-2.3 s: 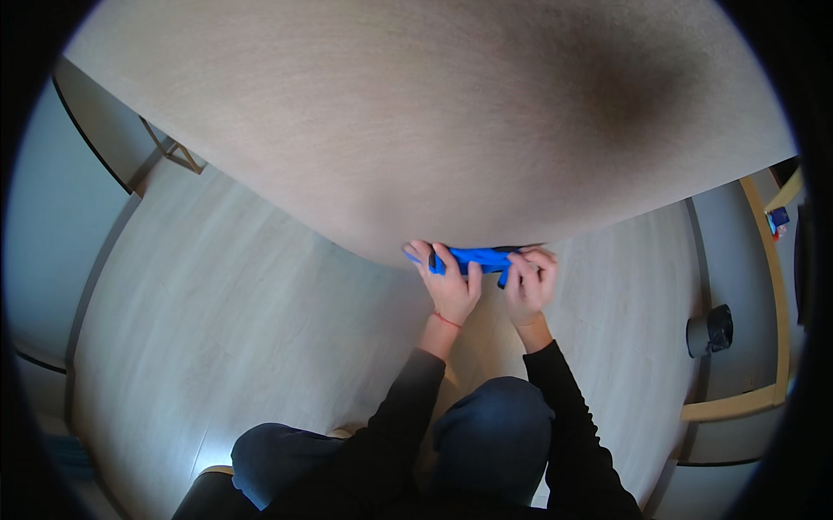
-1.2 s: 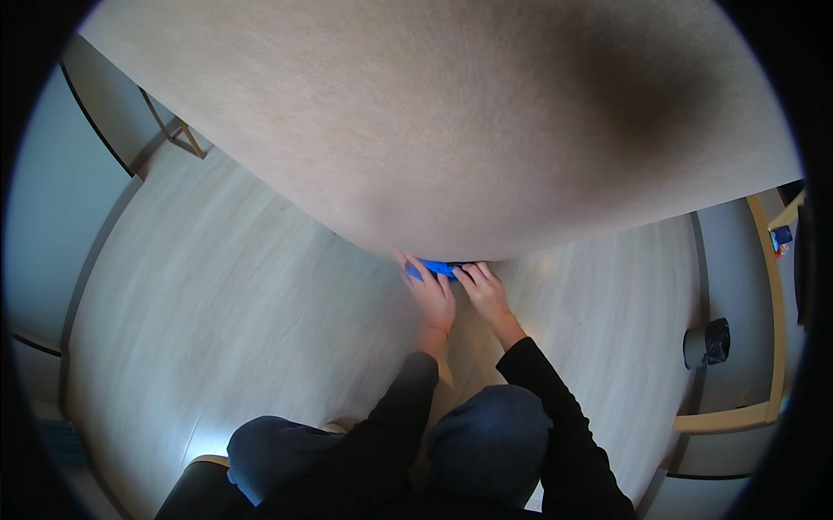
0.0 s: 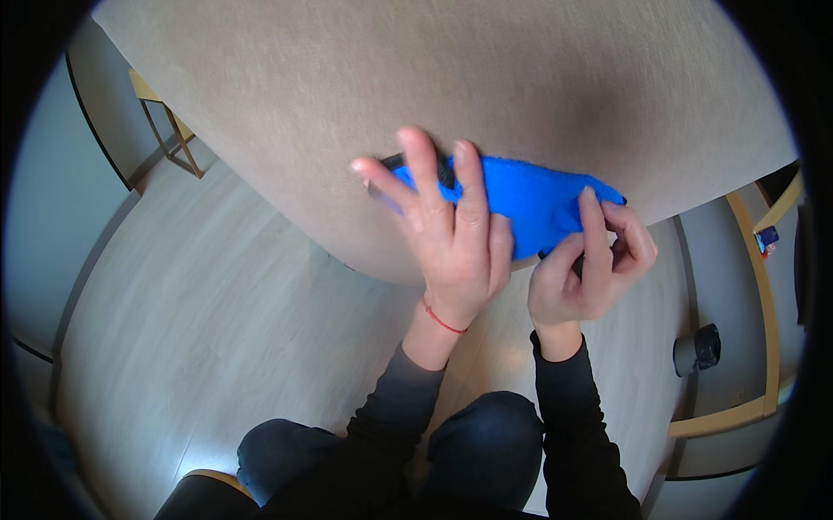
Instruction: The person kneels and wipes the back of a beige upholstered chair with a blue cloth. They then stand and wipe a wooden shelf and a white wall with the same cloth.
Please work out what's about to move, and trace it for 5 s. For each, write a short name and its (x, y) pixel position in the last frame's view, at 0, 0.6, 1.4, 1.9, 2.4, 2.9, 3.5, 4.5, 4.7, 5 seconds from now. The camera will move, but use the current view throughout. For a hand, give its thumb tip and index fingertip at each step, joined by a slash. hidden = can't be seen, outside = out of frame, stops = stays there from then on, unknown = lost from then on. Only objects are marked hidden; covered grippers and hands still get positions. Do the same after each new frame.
blue cloth with black trim: (521, 201) (497, 200) (387, 169) (347, 174) (329, 230) (274, 155) (355, 253) (418, 263) (425, 266) (480, 247)
left hand: (480, 212)/(444, 151) (495, 232)/(415, 162) (385, 182)/(292, 148) (355, 178)/(275, 149) (335, 212)/(292, 208) (271, 153)/(227, 139) (332, 261)/(310, 255) (427, 257)/(385, 250) (438, 263)/(394, 250) (485, 253)/(445, 224)
right hand: (553, 232)/(552, 205) (539, 234)/(531, 214) (409, 210)/(396, 186) (368, 202)/(350, 176) (338, 255)/(326, 236) (285, 195)/(263, 171) (341, 268)/(336, 256) (438, 287)/(423, 270) (453, 286)/(440, 271) (498, 265)/(490, 254)

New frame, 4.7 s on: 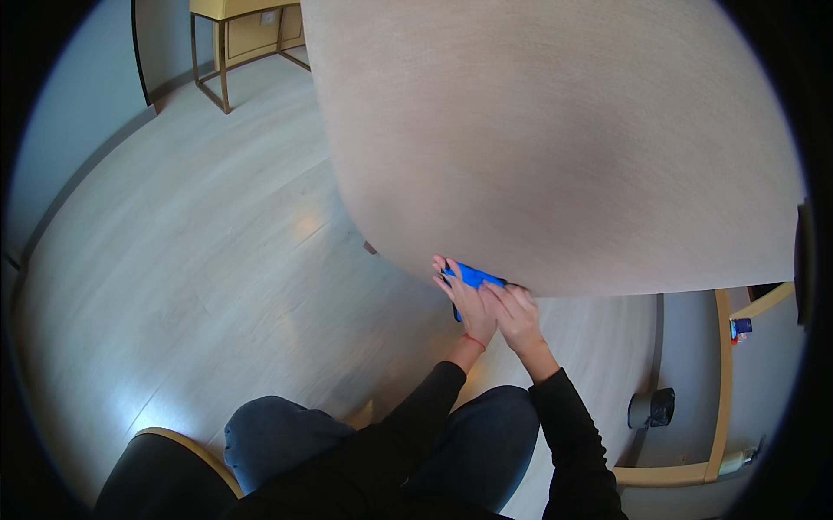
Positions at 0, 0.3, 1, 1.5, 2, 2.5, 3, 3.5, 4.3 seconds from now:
blue cloth with black trim: (474, 277) (536, 276) (563, 295) (654, 258) (786, 204) (770, 260) (754, 279) (747, 337) (741, 331)
left hand: (484, 277)/(448, 254) (535, 282)/(514, 247) (549, 300)/(544, 270) (616, 240)/(653, 179) unknown
right hand: (495, 303)/(490, 286) (544, 295)/(546, 285) (575, 303)/(589, 288) (656, 268)/(688, 251) unknown

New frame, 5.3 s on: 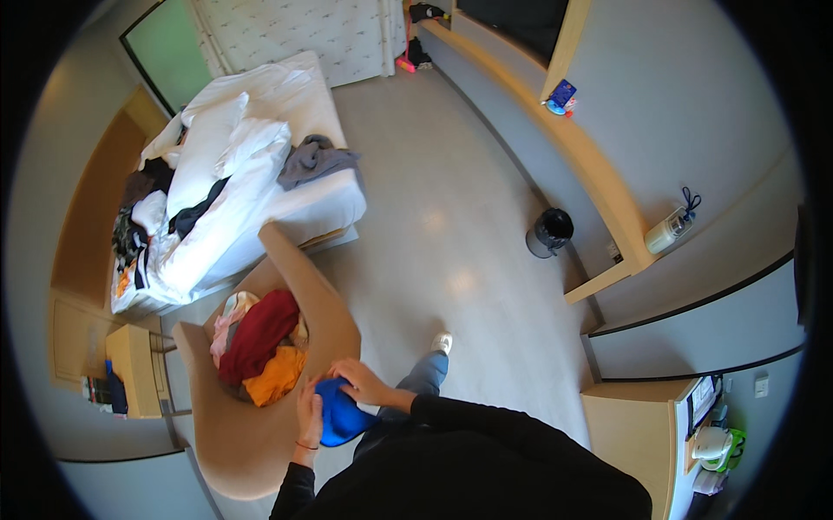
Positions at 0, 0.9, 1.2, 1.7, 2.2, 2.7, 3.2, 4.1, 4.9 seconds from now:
blue cloth with black trim: (341, 413) (560, 261) (598, 247) (605, 223) (598, 216) (599, 224) (611, 228) (606, 231) (604, 211)
left hand: (326, 396)/(323, 385) (559, 239)/(558, 237) (582, 235)/(586, 224) (590, 209)/(594, 205) (592, 191)/(595, 187) (588, 223)/(600, 217) (608, 228)/(618, 225) (596, 229)/(605, 225) (597, 210)/(606, 205)
right hand: (343, 385)/(337, 374) (585, 255)/(569, 261) (609, 243)/(610, 232) (620, 243)/(620, 237) (609, 235)/(612, 241) (592, 230)/(602, 228) (605, 235)/(615, 235) (601, 230)/(611, 228) (606, 215)/(612, 209)

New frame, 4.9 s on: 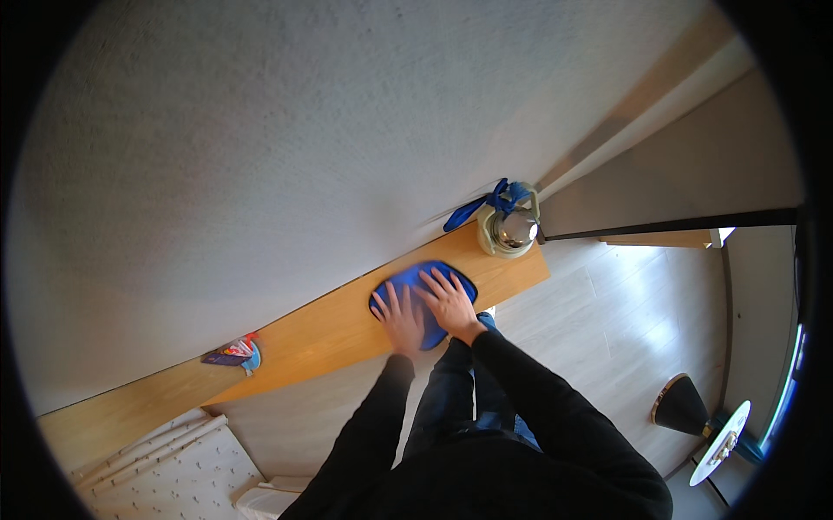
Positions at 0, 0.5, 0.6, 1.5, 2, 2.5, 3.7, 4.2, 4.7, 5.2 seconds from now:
blue cloth with black trim: (422, 299) (456, 308) (468, 293) (514, 274) (526, 271) (475, 299) (782, 160) hidden hidden hidden
left hand: (418, 306)/(405, 285) (452, 326)/(448, 303) (461, 311)/(460, 288) (503, 316)/(504, 288) (506, 297)/(519, 276) (460, 321)/(472, 298) (762, 187)/(757, 125) unknown
right hand: (432, 303)/(417, 287) (469, 325)/(459, 306) (481, 307)/(473, 289) (509, 300)/(512, 278) (520, 289)/(538, 276) (484, 304)/(490, 299) unknown

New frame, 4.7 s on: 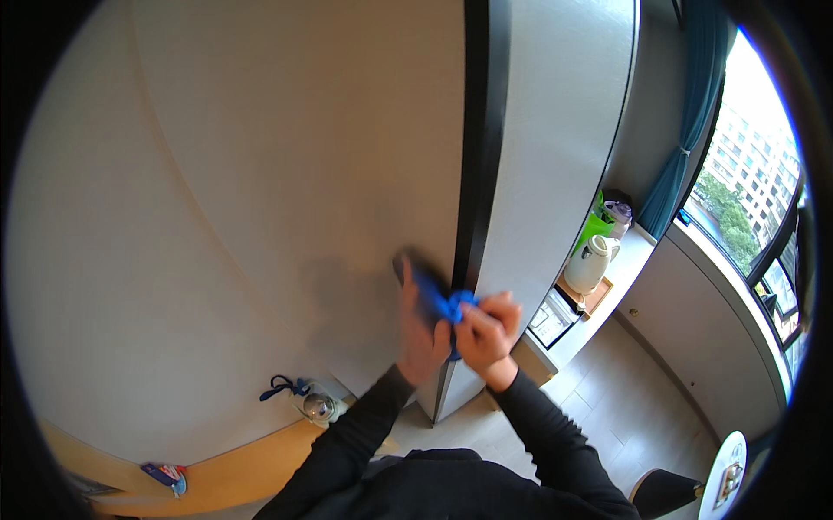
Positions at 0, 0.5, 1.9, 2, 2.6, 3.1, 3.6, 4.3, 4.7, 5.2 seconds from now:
blue cloth with black trim: (440, 299) (444, 273) (426, 325) (426, 341) (432, 335) (478, 238) (471, 236) (471, 268) (459, 334) (474, 266)
left hand: (447, 317)/(416, 267) (467, 299)/(450, 235) (443, 329)/(421, 299) (443, 348)/(421, 317) (444, 334)/(434, 311) (501, 278)/(500, 221) (477, 276)/(484, 224) (468, 305)/(468, 258) (460, 359)/(457, 335) (479, 315)/(478, 280)
right hand: (461, 306)/(464, 307) (459, 300)/(458, 282) (434, 360)/(424, 341) (436, 375)/(424, 353) (446, 362)/(433, 348) (519, 276)/(525, 248) (487, 275)/(513, 228) (480, 299)/(499, 257) (464, 353)/(481, 326) (496, 296)/(514, 260)

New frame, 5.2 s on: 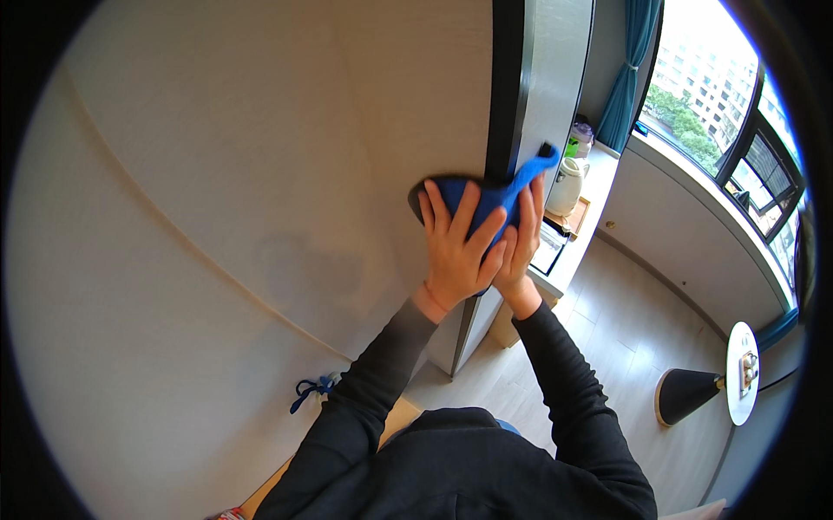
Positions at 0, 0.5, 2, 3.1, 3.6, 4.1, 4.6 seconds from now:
blue cloth with black trim: (479, 208) (476, 290) (515, 214) (472, 193) (472, 302) (476, 244) (474, 304)
left hand: (496, 256)/(492, 219) (478, 309)/(475, 290) (515, 233)/(532, 206) (492, 208)/(482, 179) (476, 314)/(469, 297) (488, 248)/(478, 228) (480, 311)/(476, 293)
right hand: (506, 232)/(514, 194) (483, 295)/(494, 270) (520, 202)/(530, 179) (500, 199)/(499, 177) (489, 307)/(479, 302) (493, 253)/(490, 240) (497, 304)/(486, 293)

